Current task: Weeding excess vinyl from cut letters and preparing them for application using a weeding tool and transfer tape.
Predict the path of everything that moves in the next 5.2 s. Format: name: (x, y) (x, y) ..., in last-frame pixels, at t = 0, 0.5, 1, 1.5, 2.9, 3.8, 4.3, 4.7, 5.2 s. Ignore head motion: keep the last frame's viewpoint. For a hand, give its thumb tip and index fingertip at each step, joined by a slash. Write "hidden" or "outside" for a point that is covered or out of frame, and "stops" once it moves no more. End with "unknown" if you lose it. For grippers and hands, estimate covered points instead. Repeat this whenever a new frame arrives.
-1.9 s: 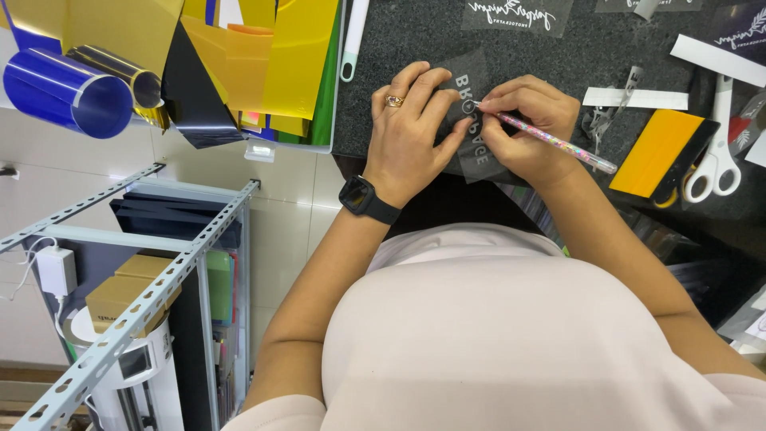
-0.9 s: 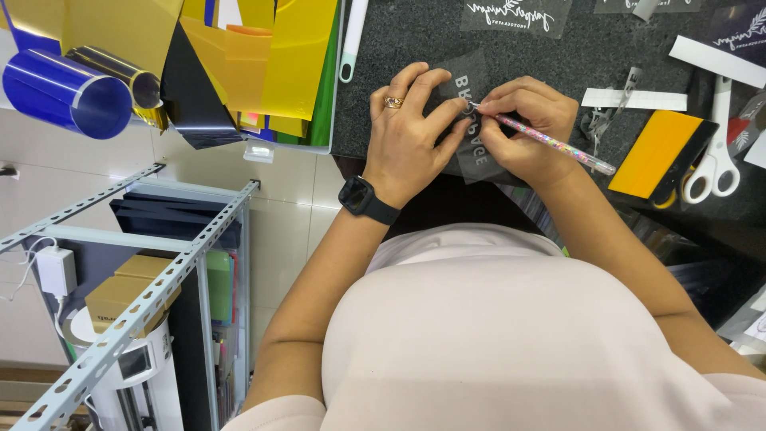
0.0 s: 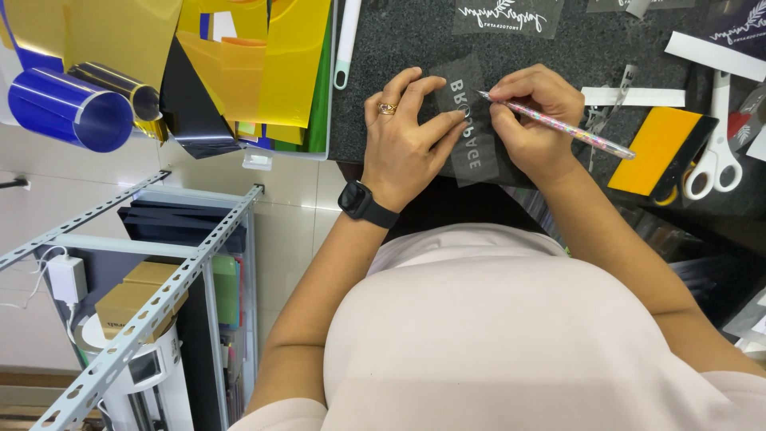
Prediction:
floral weeding pen: (559, 125) (561, 116) (546, 169) (527, 220) (653, 106) (657, 111) (649, 113) stops
clear BROSPAGE lettering sheet: (466, 120) (466, 121) (468, 121) (478, 120) (508, 88) (511, 98) (502, 102) stops
left hand: (462, 119)/(459, 120) (461, 119)/(458, 120) (464, 120)/(455, 125) (467, 121)/(457, 119) (464, 112)/(457, 85) (477, 128)/(458, 93) (467, 132)/(451, 99) (469, 137)/(455, 96) (470, 136)/(456, 95)
right hand: (497, 99)/(493, 100) (513, 75)/(495, 66) (487, 131)/(496, 124) (491, 178)/(490, 194) (575, 59)/(610, 53) (579, 65)/(613, 60) (569, 69)/(603, 63) stops

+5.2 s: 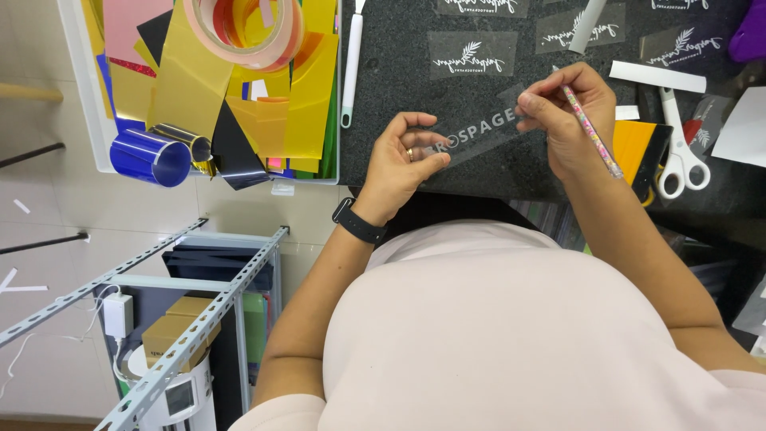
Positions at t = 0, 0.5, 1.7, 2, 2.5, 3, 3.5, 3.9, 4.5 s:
floral weeding pen: (588, 123) (588, 123) (590, 128) (588, 132) (589, 133) (589, 135) (585, 167) (542, 209) (615, 194)
clear BROSPAGE lettering sheet: (472, 128) (473, 129) (474, 131) (473, 132) (473, 131) (475, 134) (467, 131) (460, 128) (452, 131)
left hand: (448, 156)/(434, 125) (451, 157)/(437, 126) (451, 145)/(440, 126) (450, 145)/(439, 128) (447, 150)/(433, 129) (447, 153)/(435, 132) (432, 144)/(439, 143) (409, 120)/(433, 136) (435, 125)/(434, 124)
right hand: (519, 97)/(544, 89) (522, 97)/(547, 91) (522, 102)/(547, 96) (522, 104)/(547, 98) (524, 105)/(548, 100) (525, 108)/(548, 103) (526, 132)/(553, 131) (519, 167)/(513, 173) (584, 154)/(605, 151)

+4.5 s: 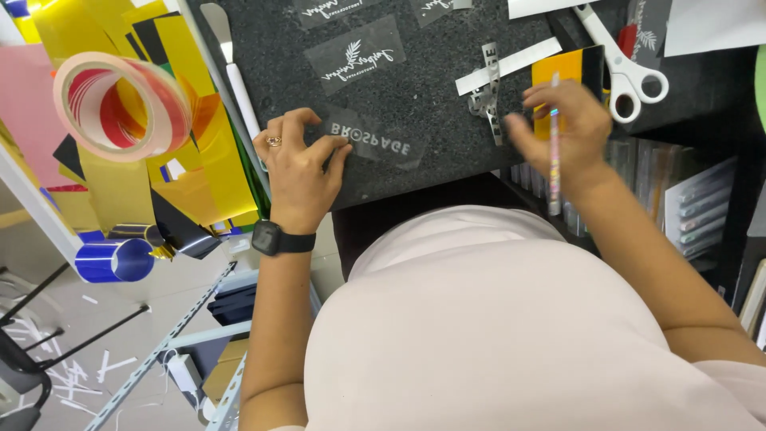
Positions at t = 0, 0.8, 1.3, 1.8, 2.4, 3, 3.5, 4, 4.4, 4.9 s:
floral weeding pen: (554, 146) (529, 173) (534, 179) (550, 145) (546, 142) (569, 132) (559, 146) (578, 141) stops
silver vinyl scrap with letter cutouts: (488, 96) (491, 97) (499, 98) (496, 102) (493, 110) (497, 110) (504, 98) stops
left hand: (344, 143)/(342, 144) (486, 120)/(482, 128) (498, 117)/(494, 118) (494, 118)/(491, 122) (491, 119)/(494, 123) (490, 120)/(493, 122) (499, 120)/(494, 121) (496, 121)/(501, 120) (499, 120)/(502, 119) (500, 122)/(508, 122)
right hand: (509, 114)/(527, 105) (501, 126)/(502, 139) (505, 130)/(503, 147) (510, 107)/(518, 114) (497, 113)/(510, 114) (509, 111)/(523, 110) (504, 114)/(526, 119) (509, 120)/(534, 116) (508, 115)/(535, 116) (519, 112)/(534, 113)

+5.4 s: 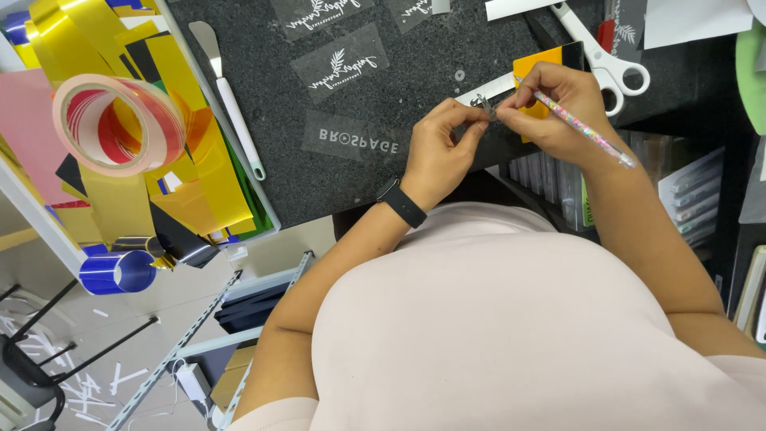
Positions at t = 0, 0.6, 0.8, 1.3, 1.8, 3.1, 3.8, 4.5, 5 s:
floral weeding pen: (574, 122) (562, 129) (574, 126) (598, 115) (564, 121) (557, 122) (594, 102) (565, 149) (566, 142)
silver vinyl scrap with letter cutouts: (487, 107) (493, 107) (495, 104) (493, 120) (490, 105) (493, 83) (499, 114) (495, 120) (487, 125)
left hand: (484, 122)/(491, 121) (483, 127)/(493, 125) (482, 125)/(488, 121) (485, 113)/(477, 117) (467, 95)/(481, 74) (477, 96)/(477, 102) (473, 120)/(477, 112) (465, 120)/(478, 117) (472, 118)/(474, 112)
right hand: (500, 109)/(520, 110) (505, 112)/(518, 109) (513, 105)/(527, 102) (507, 99)/(540, 90) (502, 81)/(525, 80) (488, 93)/(517, 85) (510, 86)/(548, 70) (514, 118)/(534, 115) (497, 118)/(516, 103)

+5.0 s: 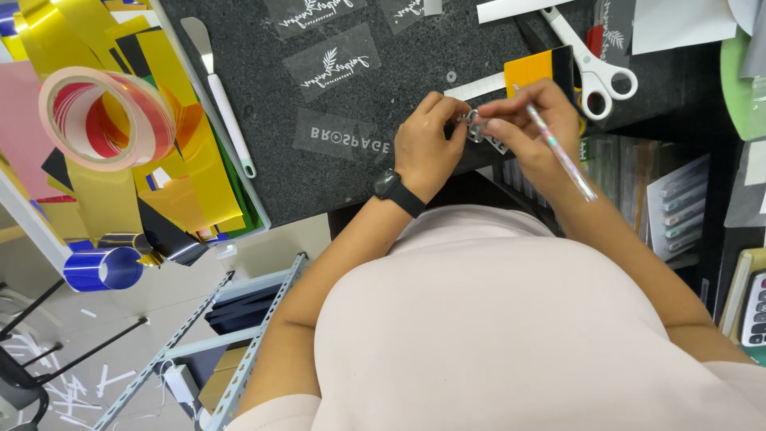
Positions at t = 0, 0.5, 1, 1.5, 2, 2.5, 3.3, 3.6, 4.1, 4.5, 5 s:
floral weeding pen: (554, 145) (543, 130) (611, 120) (555, 135) (585, 129) (582, 132) (542, 158) (528, 157) (498, 178) (505, 161) (528, 133)
silver vinyl scrap with letter cutouts: (478, 127) (471, 123) (496, 112) (475, 134) (482, 135) (482, 133) (480, 133) (477, 133) stops
left hand: (462, 120)/(465, 114) (461, 133)/(477, 119) (466, 140)/(461, 138) (470, 143)/(473, 139) (470, 129)/(467, 140) (465, 129)/(469, 131) (478, 129)/(473, 130) (467, 144)/(477, 137) (472, 136)/(472, 133) (463, 143)/(476, 137) (338, 153)/(317, 144)
right hand: (487, 120)/(505, 105) (487, 113)/(500, 101) (545, 94)/(555, 90) (495, 117)/(505, 113) (518, 104)/(540, 94) (514, 105)/(540, 93) (485, 126)/(505, 125) (496, 120)/(503, 121) (480, 136)/(479, 146) (485, 131)/(483, 132) (486, 103)/(497, 105)

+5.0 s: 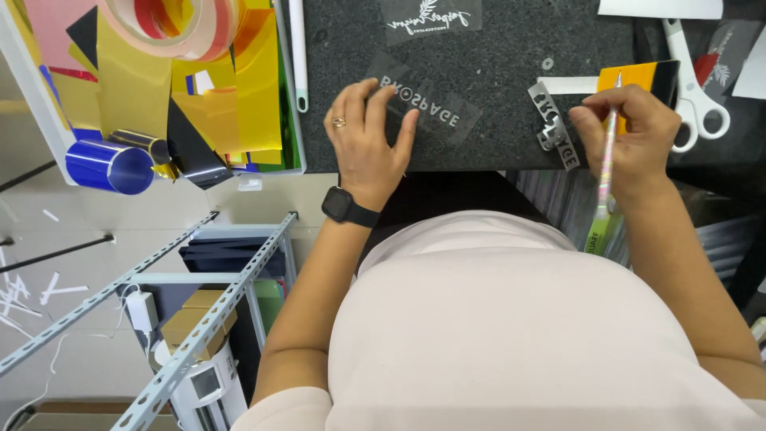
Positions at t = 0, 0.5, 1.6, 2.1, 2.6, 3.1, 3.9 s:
floral weeding pen: (609, 146) (647, 136) (745, 137) (663, 159) (678, 159) (654, 130) (591, 138)
clear BROSPAGE lettering sheet: (419, 101) (420, 116) (428, 113) (441, 97) stops
silver vinyl scrap with letter cutouts: (553, 126) (553, 126) (553, 126) (553, 126) (562, 138) (564, 128) (582, 99)
orange squeegee with black edge: (637, 81) (637, 81) (637, 81) (650, 107) (679, 101) (671, 85) outside
left hand: (412, 110)/(392, 94) (409, 119)/(401, 91) (403, 98)/(405, 94) (528, 84)/(539, 76) (584, 148)/(592, 109) (562, 134)/(557, 111) (583, 91)/(582, 91)
right hand: (575, 103)/(587, 108) (618, 81)/(621, 77) (758, 63)/(730, 53) (616, 125)/(672, 124) (628, 132)/(695, 123) (594, 111)/(663, 100) (581, 109)/(589, 106)

